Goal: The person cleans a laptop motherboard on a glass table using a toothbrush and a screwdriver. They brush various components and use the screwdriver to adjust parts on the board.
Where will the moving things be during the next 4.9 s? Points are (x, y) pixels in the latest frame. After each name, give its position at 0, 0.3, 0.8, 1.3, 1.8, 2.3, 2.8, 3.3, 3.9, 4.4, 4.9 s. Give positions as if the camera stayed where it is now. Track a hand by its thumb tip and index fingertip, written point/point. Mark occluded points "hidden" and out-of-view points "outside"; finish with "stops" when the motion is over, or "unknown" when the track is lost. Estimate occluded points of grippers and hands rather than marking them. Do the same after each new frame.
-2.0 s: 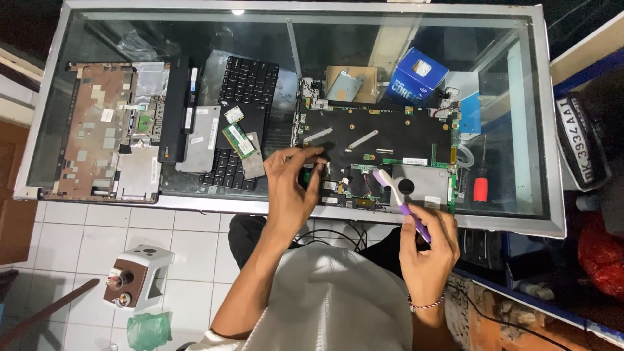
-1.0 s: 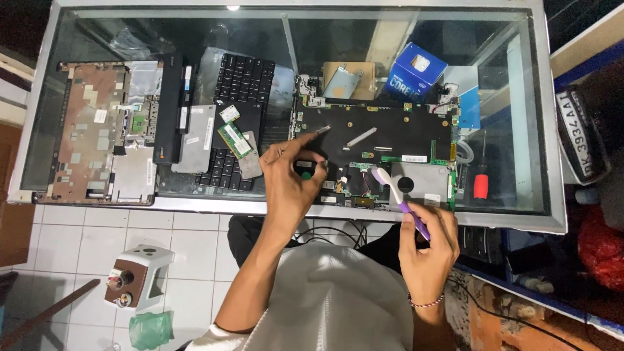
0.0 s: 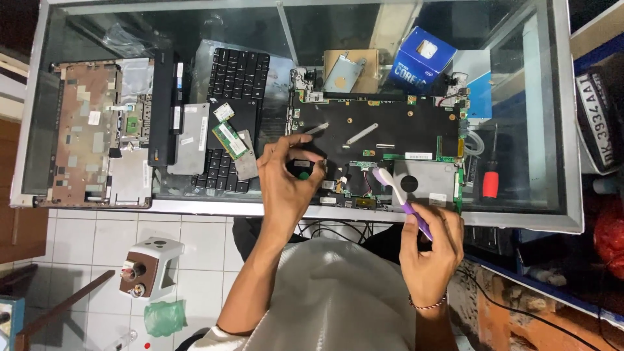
purple and white toothbrush: (405, 204) (405, 203) (405, 204) (405, 204) (406, 203) (405, 203) (405, 204) (405, 204) (402, 200) (363, 164) (358, 161)
left hand: (320, 164)/(313, 141) (319, 165)/(315, 153) (320, 163)/(316, 148) (319, 159)/(309, 141) (323, 160)/(313, 147) (320, 161)/(312, 147) (324, 175)/(314, 153) (317, 166)/(314, 154) (313, 170)/(312, 151) (321, 182)/(312, 143) (321, 180)/(287, 122)
right hand: (413, 215)/(413, 205) (415, 215)/(414, 204) (416, 215)/(414, 204) (414, 216)/(414, 204) (413, 216)/(413, 203) (413, 214)/(411, 207) (412, 214)/(411, 207) (412, 216)/(411, 207) (413, 211)/(410, 202) (379, 169)/(370, 164) (374, 168)/(367, 162)

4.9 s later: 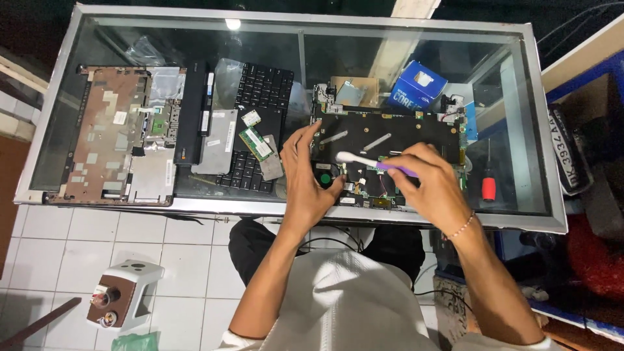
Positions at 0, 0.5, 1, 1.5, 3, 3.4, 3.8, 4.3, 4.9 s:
purple and white toothbrush: (376, 164) (368, 147) (363, 131) (364, 110) (359, 66) (351, 56) (347, 72) (346, 110) (367, 98)
left hand: (344, 179)/(321, 123) (345, 178)/(311, 118) (344, 177)/(313, 119) (344, 178)/(312, 119) (340, 179)/(320, 128) (342, 180)/(321, 131) (344, 179)/(322, 125) (332, 169)/(282, 119) (297, 157)/(285, 123)
right hand: (391, 170)/(384, 165) (381, 155)/(374, 148) (375, 139)/(369, 132) (382, 121)/(375, 117) (367, 60)/(360, 65) (362, 49)/(356, 53) (358, 70)/(354, 71) (359, 113)/(356, 112) (380, 105)/(375, 98)

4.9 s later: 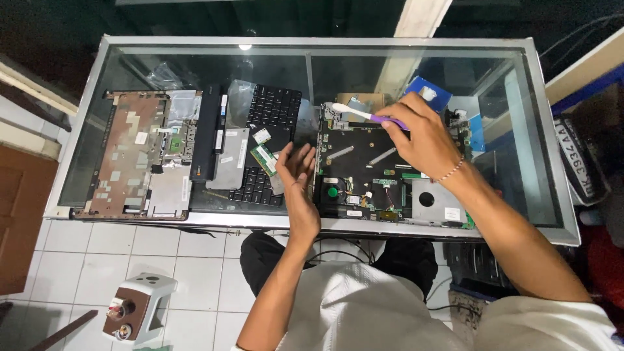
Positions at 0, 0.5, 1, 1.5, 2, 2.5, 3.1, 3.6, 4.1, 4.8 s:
purple and white toothbrush: (371, 117) (514, 167) (504, 198) (530, 194) (535, 164) (528, 157) stops
red and black screwdriver: (495, 197) (495, 197) (495, 197) (495, 197) (495, 197) (495, 197) (506, 200) (515, 199) (518, 199) (523, 159)
left hand: (304, 175)/(293, 142) (319, 179)/(298, 153) (336, 185)/(317, 159) (343, 190)/(331, 160) (352, 191)/(338, 163) (355, 189)/(342, 164) (449, 170)/(456, 149) (469, 139)/(473, 133) (461, 122)/(487, 112) (393, 123)/(390, 120)
right hand: (383, 123)/(378, 117) (513, 185)/(521, 171) (505, 214)/(513, 204) (526, 210)/(537, 205) (527, 178)/(538, 172) (498, 187)/(509, 182) (509, 195)/(507, 185) (520, 192)/(522, 185) (524, 192)/(526, 182) (522, 149)/(522, 134)

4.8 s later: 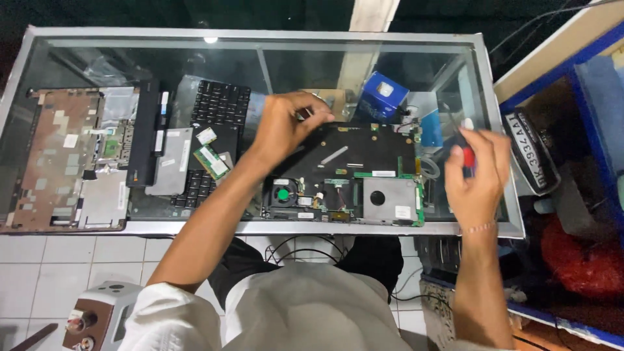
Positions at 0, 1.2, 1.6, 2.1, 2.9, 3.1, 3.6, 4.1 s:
red and black screwdriver: (467, 154) (392, 98) (390, 95) (385, 98) (393, 90) (394, 90) (395, 86) (393, 84)
left hand: (336, 120)/(332, 117) (318, 103)/(319, 94) (322, 104)/(316, 90) (319, 99)/(320, 89) (317, 106)/(317, 100) (321, 110)/(317, 99) (317, 116)/(329, 113) (322, 146)/(322, 133)
right hand: (462, 145)/(461, 131) (383, 91)/(379, 92) (379, 90)/(373, 87) (375, 94)/(369, 88) (381, 86)/(384, 83) (381, 86)/(388, 84) stops

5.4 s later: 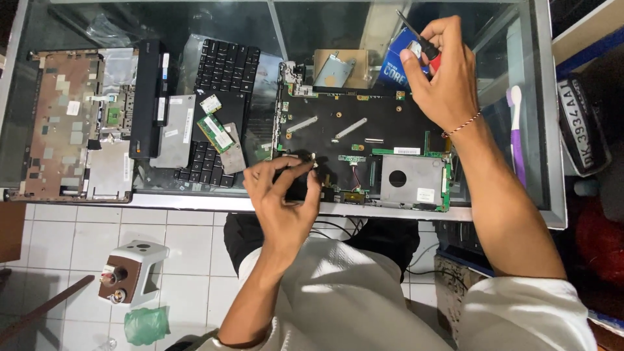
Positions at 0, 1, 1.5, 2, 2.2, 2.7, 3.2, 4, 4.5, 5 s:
red and black screwdriver: (425, 47) (421, 52) (386, 87) (347, 161) (341, 167) (336, 167) (329, 163) (328, 159) (328, 159) (324, 154)
left hand: (313, 170)/(312, 166) (330, 175)/(321, 167) (310, 183)/(312, 176) (309, 186)/(311, 184) (305, 184)/(311, 182) (306, 182)/(306, 177) (307, 183)/(289, 165) (302, 182)/(284, 158) stops
right hand: (404, 53)/(425, 42) (404, 56)/(420, 46) (365, 94)/(375, 92) (331, 172)/(334, 166) (327, 179)/(332, 174) (325, 167)/(325, 165) (325, 166)/(324, 165) (326, 166)/(327, 162) stops

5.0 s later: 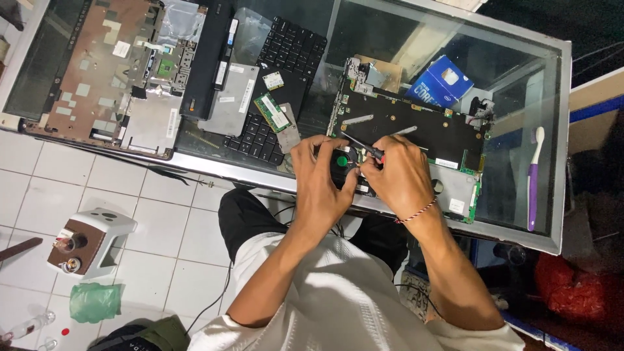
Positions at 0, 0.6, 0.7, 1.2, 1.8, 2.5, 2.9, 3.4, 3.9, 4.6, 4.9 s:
red and black screwdriver: (370, 150) (375, 153) (374, 151) (375, 154) (373, 153) (377, 154) (376, 157) (376, 155) (412, 147) (458, 176) (458, 175)
left hand: (354, 175)/(345, 146) (355, 172)/(346, 146) (355, 172)/(345, 146) (355, 172)/(346, 145) (355, 173)/(346, 145) (355, 172)/(347, 146) (356, 172)/(346, 146) (356, 170)/(348, 145) (357, 171)/(351, 145) (367, 178)/(371, 174) (367, 174)/(372, 171)
right hand: (373, 160)/(374, 161) (372, 159)/(372, 158) (371, 158)/(372, 157) (374, 158)/(371, 156) (370, 160)/(374, 157) (372, 158)/(373, 157) (372, 163)/(372, 158) (371, 161)/(371, 158) (397, 150)/(399, 142) (452, 167)/(452, 166) (453, 167)/(452, 165)

